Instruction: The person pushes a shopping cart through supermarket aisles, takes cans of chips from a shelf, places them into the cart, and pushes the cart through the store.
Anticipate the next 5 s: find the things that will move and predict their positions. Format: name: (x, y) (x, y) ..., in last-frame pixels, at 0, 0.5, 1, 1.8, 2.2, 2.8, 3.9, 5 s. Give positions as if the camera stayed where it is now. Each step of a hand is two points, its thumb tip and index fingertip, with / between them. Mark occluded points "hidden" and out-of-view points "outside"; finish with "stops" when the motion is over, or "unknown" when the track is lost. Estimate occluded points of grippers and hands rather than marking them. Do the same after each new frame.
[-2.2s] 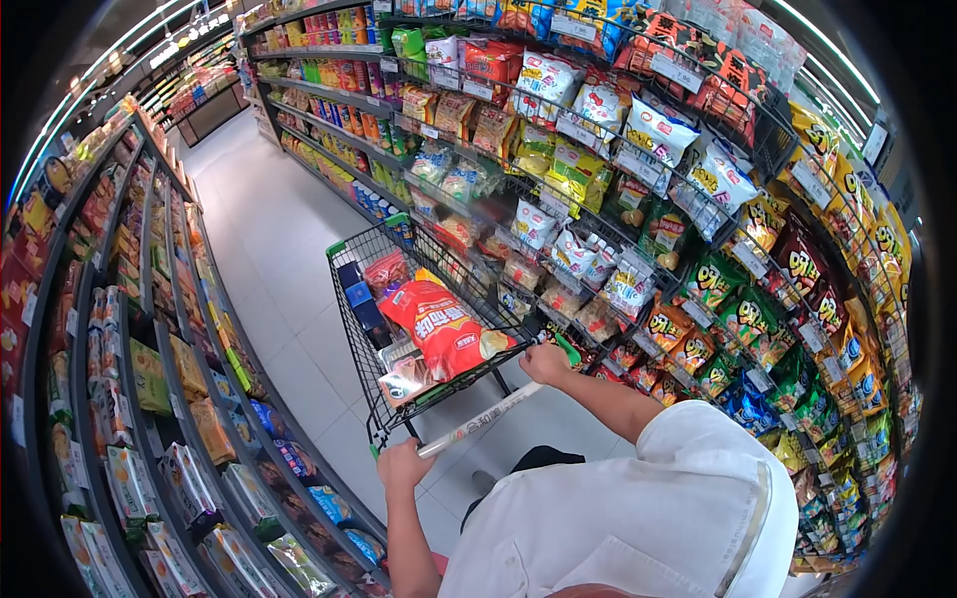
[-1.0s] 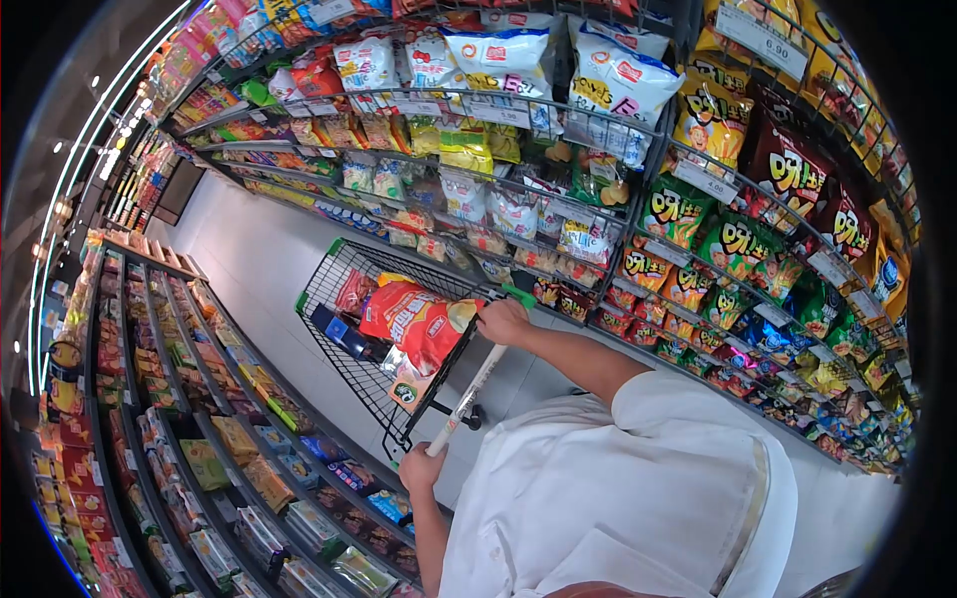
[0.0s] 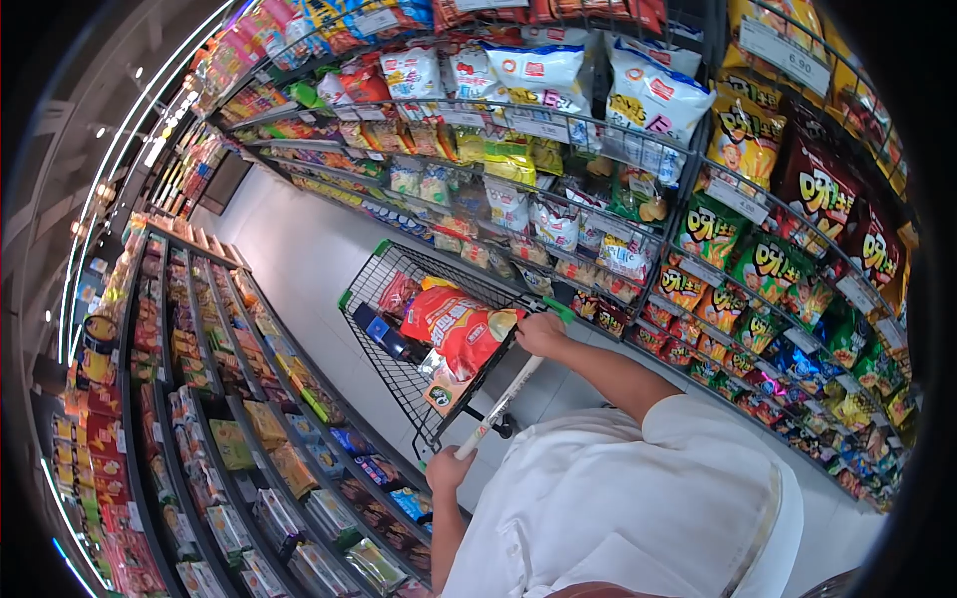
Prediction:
black wire shopping cart with green corners: (441, 344) (429, 346) (412, 363) (434, 346) (430, 343) (433, 346) (422, 352) (397, 290)
left hand: (476, 453)/(461, 453) (475, 454)/(461, 455) (473, 459)/(461, 461) (475, 459)/(461, 459) (473, 459)/(461, 458) (473, 457)/(459, 455) (459, 457)/(449, 453) (427, 390)/(417, 393)
right hand: (519, 334)/(528, 334) (517, 336)/(527, 333) (518, 338)/(527, 335) (523, 343)/(532, 342) (522, 344)/(530, 343) (523, 343)/(531, 341) (515, 345)/(527, 343) (463, 279)/(472, 279)

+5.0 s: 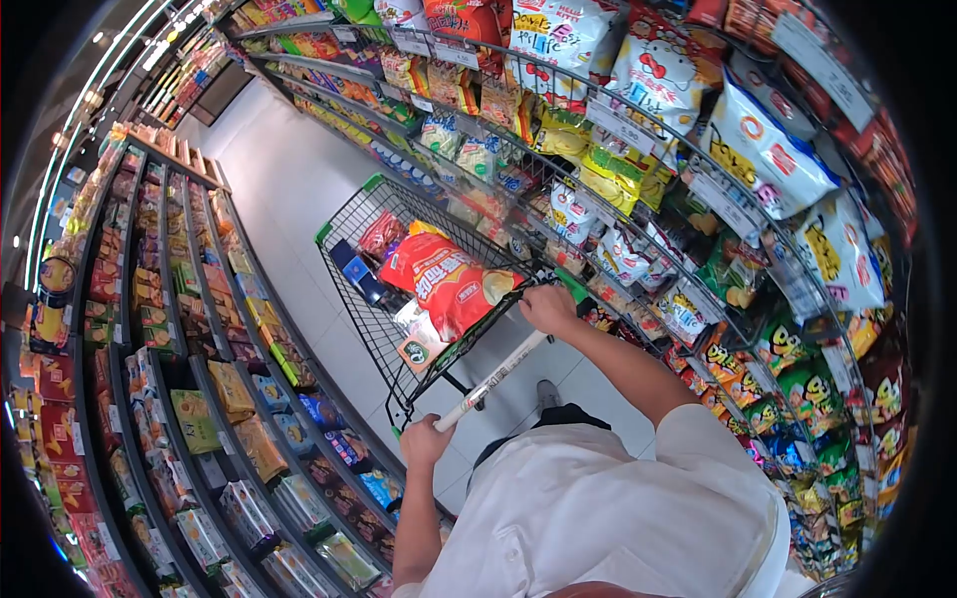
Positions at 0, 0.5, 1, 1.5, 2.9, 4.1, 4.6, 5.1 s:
black wire shopping cart with green corners: (434, 296) (419, 264) (385, 252) (363, 240) (336, 180) (283, 192) stops
left hand: (453, 425)/(438, 422) (431, 397)/(418, 396) (391, 371)/(380, 368) (368, 353)/(357, 349) (349, 277)/(342, 288) (287, 264)/(285, 268) (284, 256)/(283, 260) (283, 255)/(281, 259)
right hand: (522, 304)/(532, 305) (500, 277)/(509, 279) (466, 267)/(477, 270) (446, 256)/(456, 259) (398, 182)/(406, 182) (348, 187)/(358, 188) (343, 180)/(353, 179) (335, 178)/(344, 179)

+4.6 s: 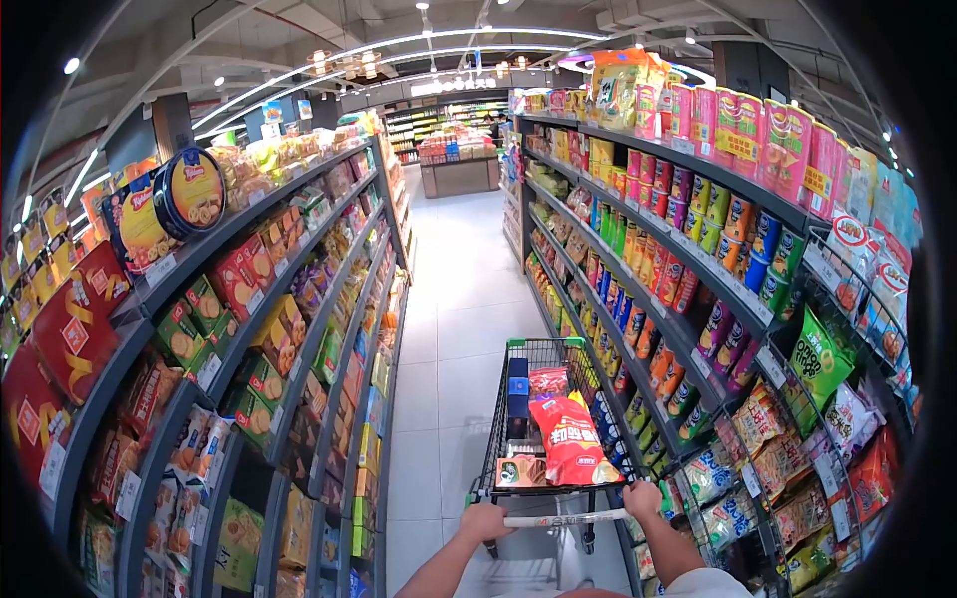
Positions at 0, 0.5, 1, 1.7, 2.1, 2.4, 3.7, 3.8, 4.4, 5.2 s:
black wire shopping cart with green corners: (553, 437) (554, 432) (564, 440) (555, 454) (553, 459) (546, 465) (522, 465) stops
left hand: (515, 530)/(502, 521) (512, 524)/(498, 516) (510, 529)/(495, 521) (500, 547)/(485, 535) (496, 557)/(483, 546) (493, 564)/(479, 551) unknown
right hand: (626, 488)/(632, 491) (622, 482)/(627, 485) (623, 487)/(627, 494) (617, 503)/(619, 507) (614, 508)/(617, 512) (609, 511)/(612, 516) stops

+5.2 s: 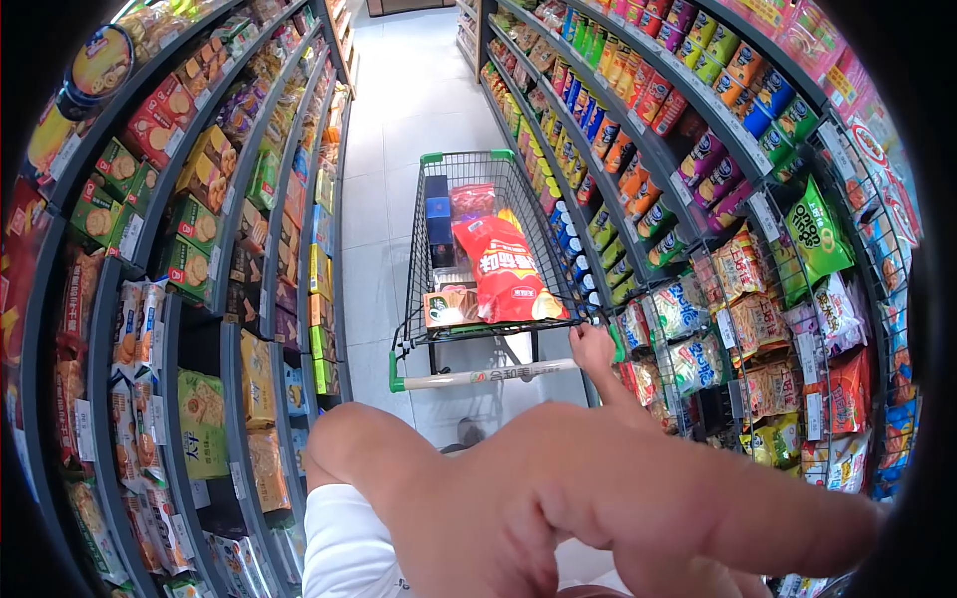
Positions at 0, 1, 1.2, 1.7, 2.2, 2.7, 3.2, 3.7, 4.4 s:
black wire shopping cart with green corners: (486, 269) (496, 263) (503, 270) (512, 272) (525, 272) (530, 267) (536, 256) (532, 236) (508, 201)
left hand: outside (437, 553)/(515, 453) outside (541, 438)/(610, 369) (436, 356)/(430, 356) (450, 345)/(434, 362) (460, 338)/(446, 354) (474, 326)/(462, 343) (451, 275)/(437, 283)
right hand: (574, 329)/(579, 336) (573, 328)/(578, 335) (575, 328)/(579, 337) (574, 328)/(576, 335) (574, 325)/(577, 331) (575, 318)/(576, 325) (589, 298)/(589, 304) (592, 277)/(592, 282) (566, 246)/(567, 256)

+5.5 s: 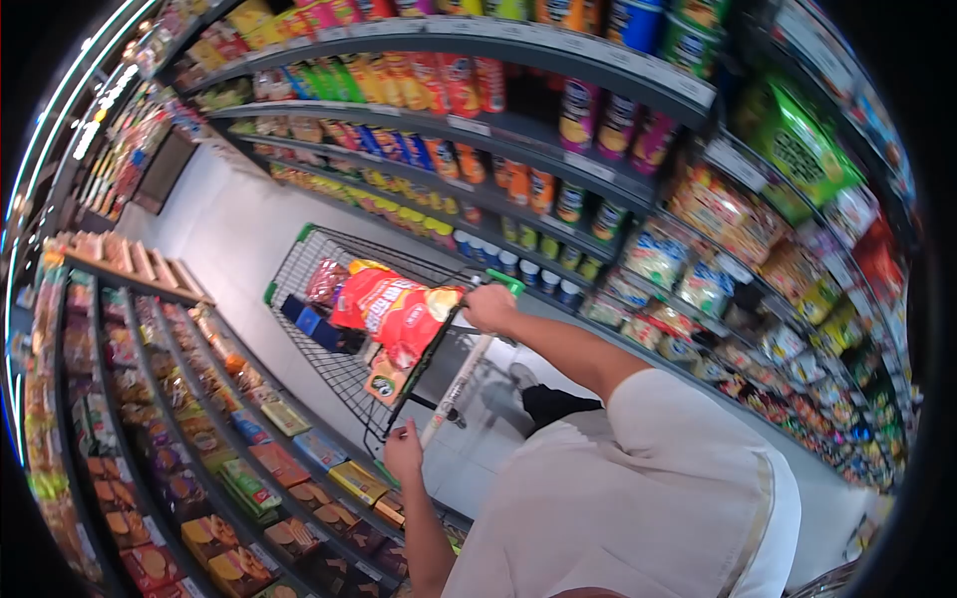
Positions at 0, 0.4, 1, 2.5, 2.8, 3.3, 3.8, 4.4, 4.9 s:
black wire shopping cart with green corners: (377, 332) (359, 296) (352, 290) (318, 305) (317, 304) (312, 283) (310, 250) (304, 236) (288, 241)
left hand: (411, 419)/(405, 432) (393, 393)/(393, 408) (393, 392)/(392, 405) (339, 399)/(320, 391) (328, 393)/(313, 387) (314, 378)/(304, 378) (304, 349)/(296, 351) (295, 328)/(289, 334) (276, 325)/(270, 329)
right hand: (467, 312)/(478, 311) (439, 285)/(451, 282) (436, 286)/(446, 281) (393, 327)/(391, 310) (389, 320)/(388, 312) (385, 304)/(387, 303) (371, 282)/(369, 276) (357, 262)/(357, 255) (337, 266)/(340, 259)

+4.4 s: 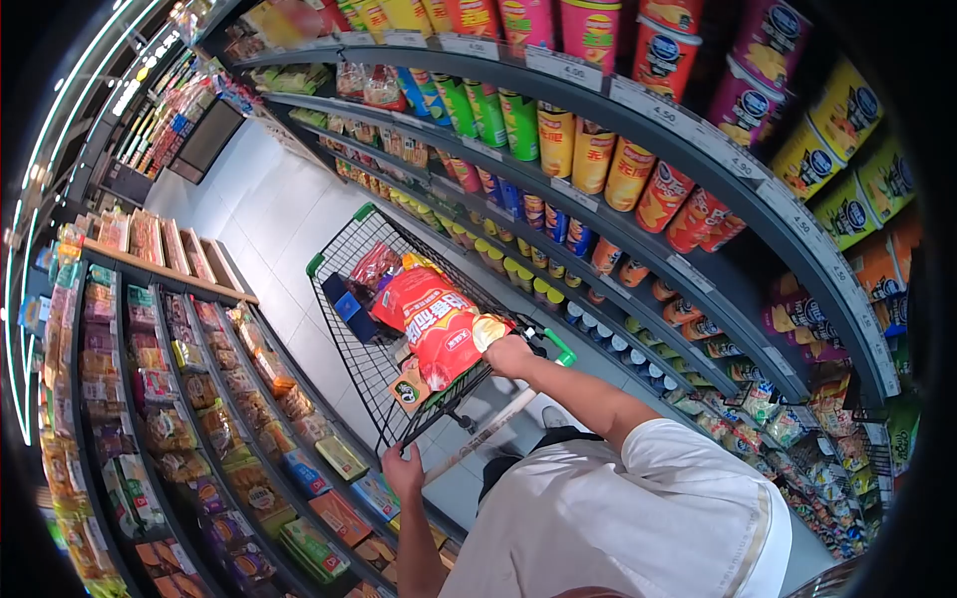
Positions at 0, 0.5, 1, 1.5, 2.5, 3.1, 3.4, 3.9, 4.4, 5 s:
black wire shopping cart with green corners: (423, 324) (397, 325) (377, 333) (373, 337) (417, 347) (432, 408) (451, 434) (482, 447) (489, 439) (493, 436)
left hand: (413, 445)/(400, 445) (382, 433)/(371, 431) (352, 421)/(343, 419) (354, 423)/(344, 417) (411, 453)/(399, 451) (435, 495)/(420, 492) (448, 517)/(431, 513) (460, 527)/(442, 524) (480, 540)/(462, 538) (482, 538)/(465, 536)
right hand: (495, 375)/(495, 363) (466, 372)/(470, 362) (434, 383)/(436, 365) (432, 384)/(449, 370) (498, 388)/(502, 363) (525, 436)/(528, 413) (536, 461)/(545, 443) (568, 487)/(567, 463) (802, 363)/(837, 353) (810, 316)/(825, 300)

